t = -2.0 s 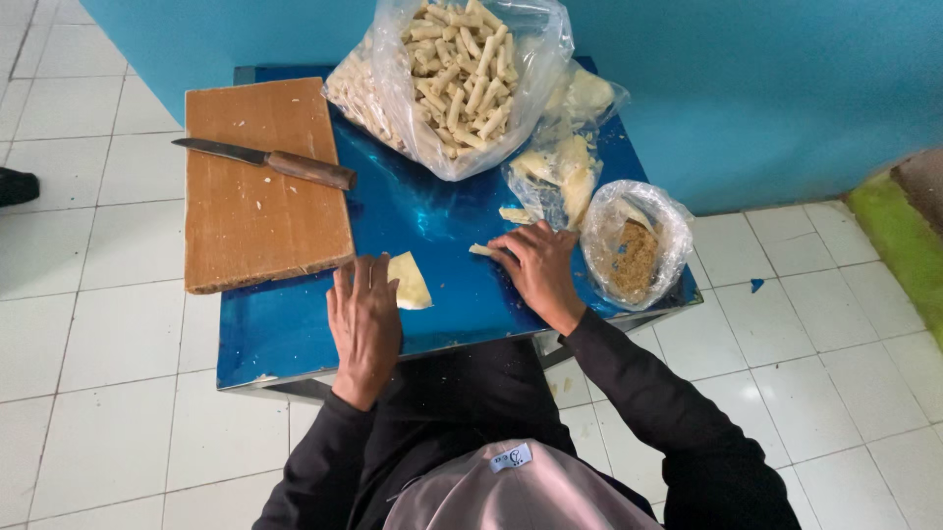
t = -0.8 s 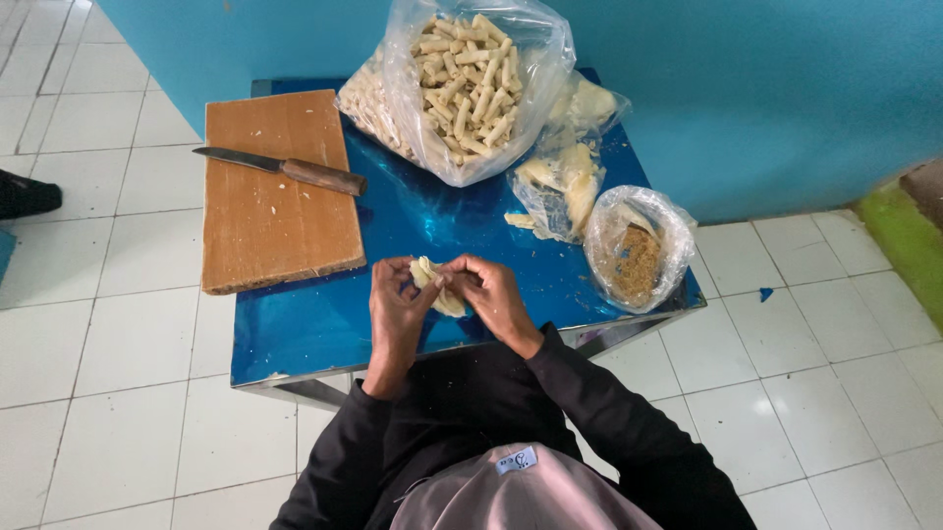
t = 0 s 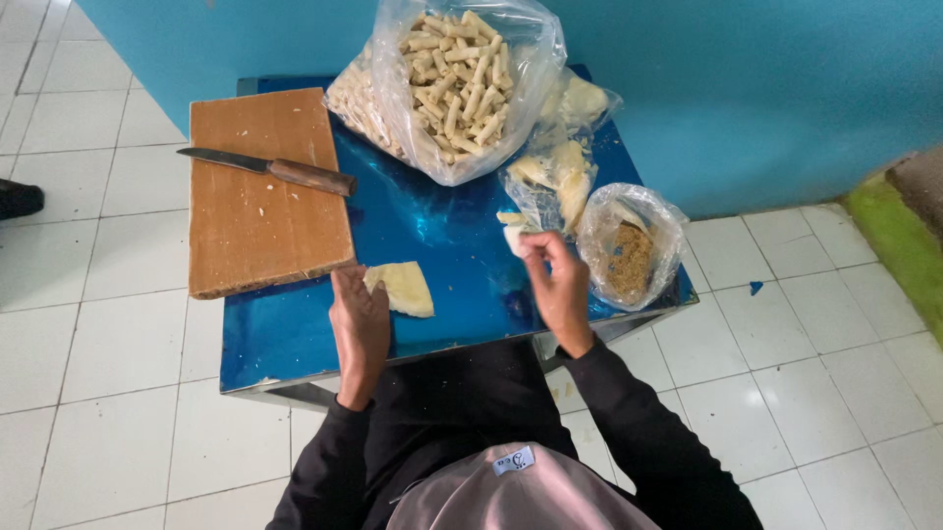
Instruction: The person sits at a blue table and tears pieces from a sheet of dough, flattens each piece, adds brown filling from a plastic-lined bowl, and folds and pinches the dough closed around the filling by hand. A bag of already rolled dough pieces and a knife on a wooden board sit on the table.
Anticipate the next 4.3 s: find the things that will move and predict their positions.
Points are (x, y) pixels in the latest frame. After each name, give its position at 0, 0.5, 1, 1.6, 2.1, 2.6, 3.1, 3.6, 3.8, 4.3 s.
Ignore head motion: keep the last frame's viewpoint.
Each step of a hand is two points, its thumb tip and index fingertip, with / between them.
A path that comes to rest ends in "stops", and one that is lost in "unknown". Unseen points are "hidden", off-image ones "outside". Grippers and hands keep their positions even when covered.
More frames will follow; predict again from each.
thin dough wrapper: (520, 240) (485, 279) stops
left hand: (381, 287)/(361, 272) (454, 310)/(458, 281) (478, 323)/(480, 297) (477, 321)/(477, 297) (463, 300)/(452, 289) (459, 295)/(460, 280) (460, 288)/(453, 271) (483, 301)/(467, 273) (481, 309)/(473, 276) (472, 291)/(476, 274)
right hand: (519, 251)/(517, 248) (573, 199)/(559, 196) (566, 207)/(559, 213) (524, 272)/(488, 255) (573, 252)/(545, 240) (621, 282)/(624, 282) (554, 261)/(563, 264) (510, 287)/(480, 287) (534, 290)/(495, 283) (542, 307)/(518, 291)

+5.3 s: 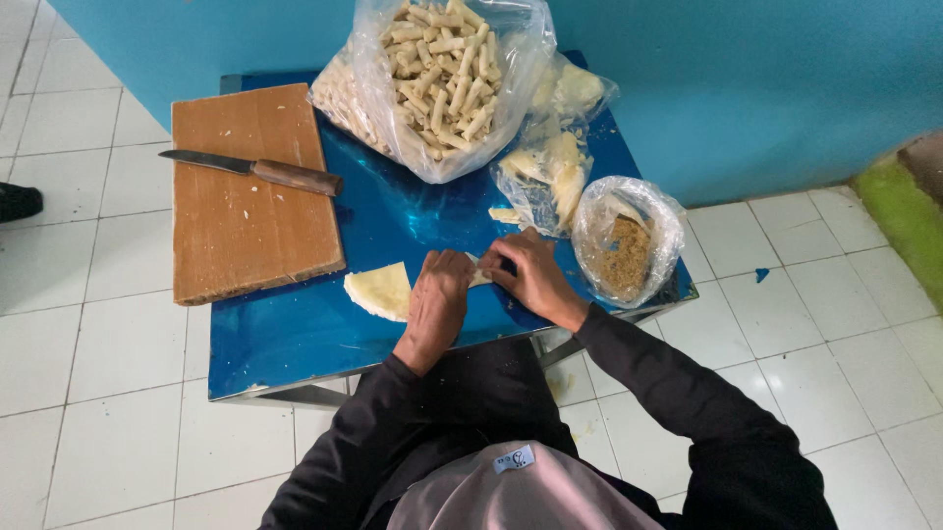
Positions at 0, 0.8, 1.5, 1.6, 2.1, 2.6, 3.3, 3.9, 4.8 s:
stack of pale yellow dough wrappers: (380, 290) (380, 290) (380, 290) (380, 290) (393, 291) (385, 290) (399, 272) (429, 285) (434, 284)
thin dough wrapper: (479, 271) (475, 265) (474, 264) (470, 264) (470, 252) (447, 274) hidden hidden hidden
left hand: (468, 272)/(472, 271) (470, 279)/(471, 277) (464, 277)/(462, 272) (460, 272)/(455, 263) (403, 276)/(395, 257) (373, 288)/(354, 270) (383, 260)/(385, 262) (420, 276)/(415, 273) (437, 285)/(426, 277)
right hand: (483, 273)/(488, 269) (483, 278)/(483, 269) (499, 281)/(481, 266) (503, 280)/(480, 263) (491, 255)/(458, 227) (454, 270)/(441, 256) (407, 288)/(412, 274) (442, 276)/(435, 274) (450, 277)/(445, 277)

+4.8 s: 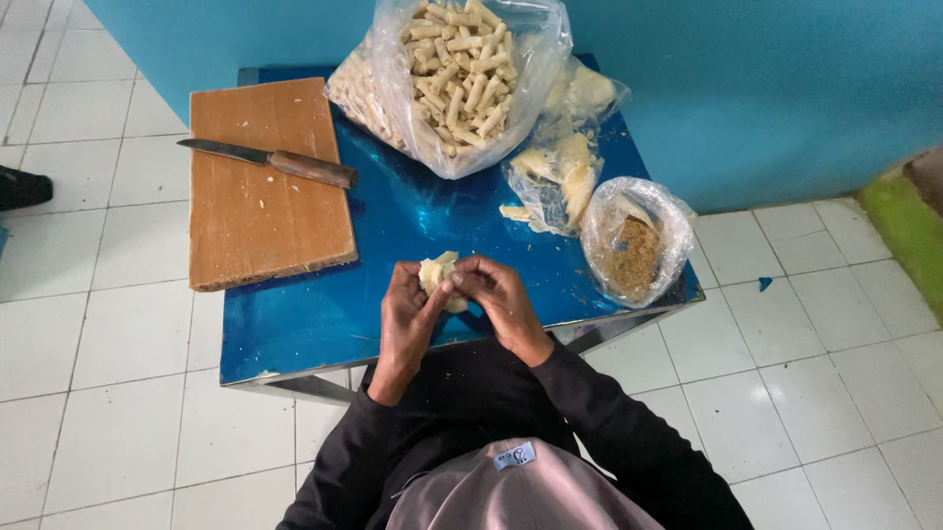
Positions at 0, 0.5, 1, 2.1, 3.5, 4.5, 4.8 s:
stack of pale yellow dough wrappers: (442, 280) (397, 283) (380, 278) (382, 286) stops
thin dough wrapper: hidden (529, 252) (482, 278) (483, 277) (488, 278) stops
left hand: (445, 281)/(434, 273) (385, 280)/(366, 269) (427, 293)/(423, 266) (464, 292)/(453, 281) (464, 283)/(457, 262) (479, 298)/(479, 268) (477, 286)/(480, 271)
right hand: (458, 274)/(453, 273) (532, 250)/(531, 249) (595, 212)/(564, 195) (512, 271)/(489, 254) (622, 256)/(621, 254) (533, 315)/(507, 284) (540, 309)/(516, 297)

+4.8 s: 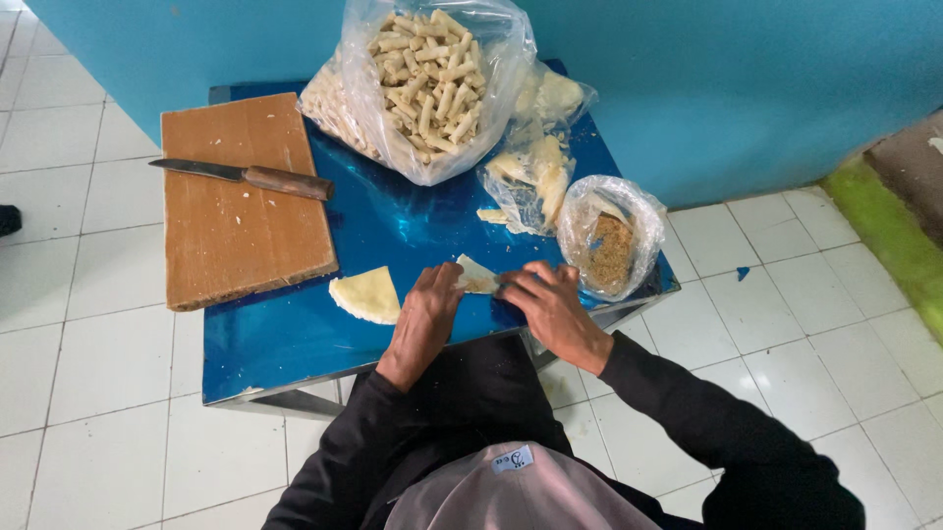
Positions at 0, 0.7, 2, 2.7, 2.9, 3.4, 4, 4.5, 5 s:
stack of pale yellow dough wrappers: (367, 294) (367, 294) (367, 294) (367, 294) (367, 294) (367, 294) (373, 296) (410, 273) (435, 285)
thin dough wrapper: (476, 277) (469, 276) (467, 270) (462, 269) (463, 267) (463, 259) (444, 277) hidden hidden
left hand: (460, 291)/(463, 276) (458, 292)/(464, 281) (464, 281)/(460, 279) (454, 281)/(457, 265) (456, 277)/(455, 260) (435, 261)/(434, 248) (368, 299)/(343, 280) (393, 271)/(398, 267) (436, 280)/(427, 275)
right hand: (524, 310)/(499, 299) (497, 300)/(480, 280) (474, 286)/(474, 279) (474, 278)/(472, 269) (478, 278)/(472, 265) (490, 272)/(467, 254) (450, 272)/(448, 263) (411, 291)/(414, 267) (451, 276)/(445, 275)

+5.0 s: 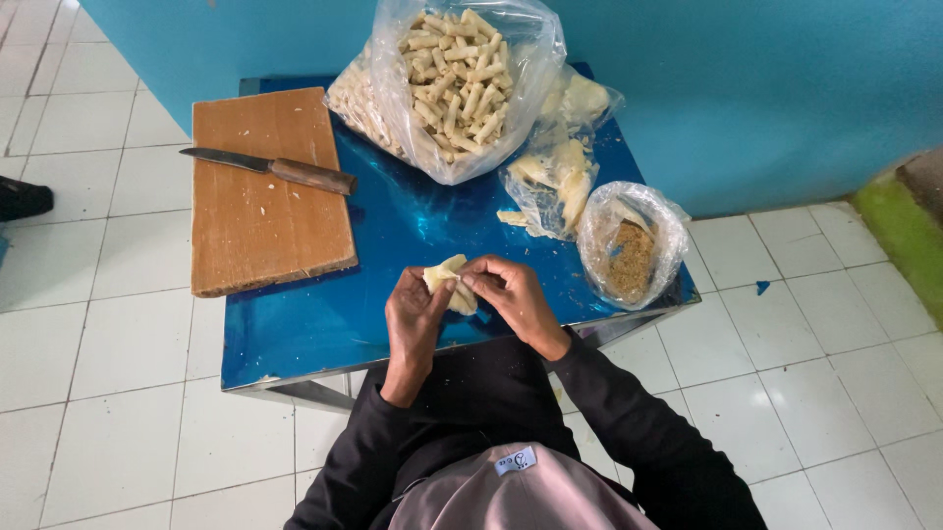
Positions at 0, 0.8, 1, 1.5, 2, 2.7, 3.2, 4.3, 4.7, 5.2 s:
stack of pale yellow dough wrappers: (451, 284) (414, 289) (391, 292) (377, 287) stops
thin dough wrapper: hidden (515, 252) (473, 280) (482, 287) (482, 287) (485, 287) (482, 288) (482, 288) (479, 288) (488, 289)
left hand: (452, 279)/(443, 274) (401, 287)/(392, 272) (382, 287)/(366, 261) (436, 302)/(432, 274) (470, 321)/(469, 296) (470, 321)/(470, 299) (462, 301)/(448, 292) (459, 295)/(453, 275) (467, 289)/(461, 268) (481, 317)/(475, 282)
right hand: (467, 276)/(461, 274) (529, 242)/(522, 242) (493, 289)/(487, 278) (568, 211)/(572, 217) (577, 224)/(573, 226) (520, 275)/(483, 263) (533, 270)/(499, 252) (622, 258)/(627, 262) (475, 294)/(480, 288) (536, 294)/(494, 288)

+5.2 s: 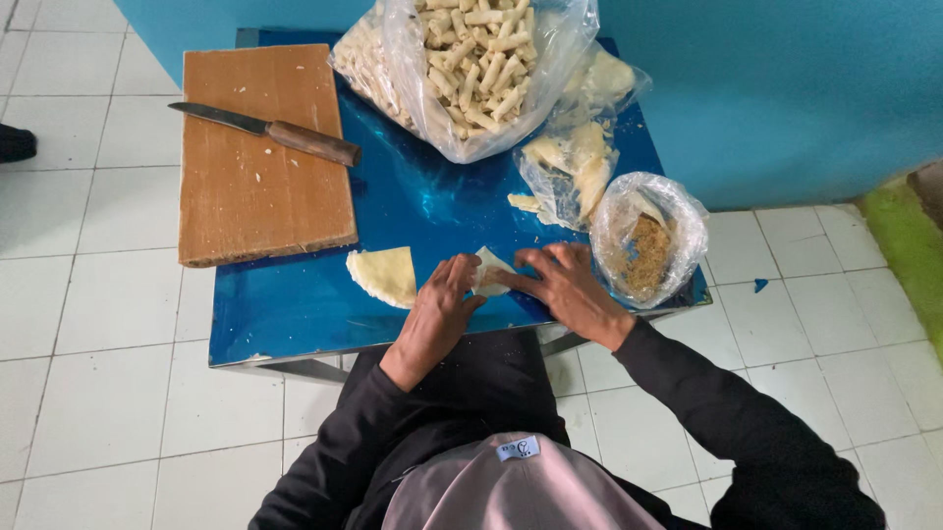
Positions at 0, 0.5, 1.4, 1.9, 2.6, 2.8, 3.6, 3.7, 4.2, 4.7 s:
stack of pale yellow dough wrappers: (385, 275) (385, 275) (385, 275) (385, 275) (385, 275) (385, 275) (385, 275) (385, 275) (389, 274) (450, 250)
thin dough wrapper: (491, 274) (495, 269) (489, 263) (488, 266) (490, 263) (489, 262) (483, 249) (481, 246) (460, 180) hidden
left hand: (481, 302)/(478, 266) (483, 289)/(481, 263) (478, 272)/(479, 268) (486, 291)/(489, 273) (479, 273)/(478, 268) (476, 274)/(478, 259) (446, 260)/(443, 239) (397, 263)/(376, 247) (381, 258)/(365, 250) (429, 252)/(429, 248)
right hand: (539, 282)/(497, 273) (547, 299)/(517, 288) (502, 265)/(505, 263) (498, 283)/(493, 270) (492, 278)/(498, 270) (495, 272)/(500, 266) (508, 263)/(486, 242) (495, 257)/(484, 237) (469, 185)/(466, 167) (451, 265)/(455, 253)

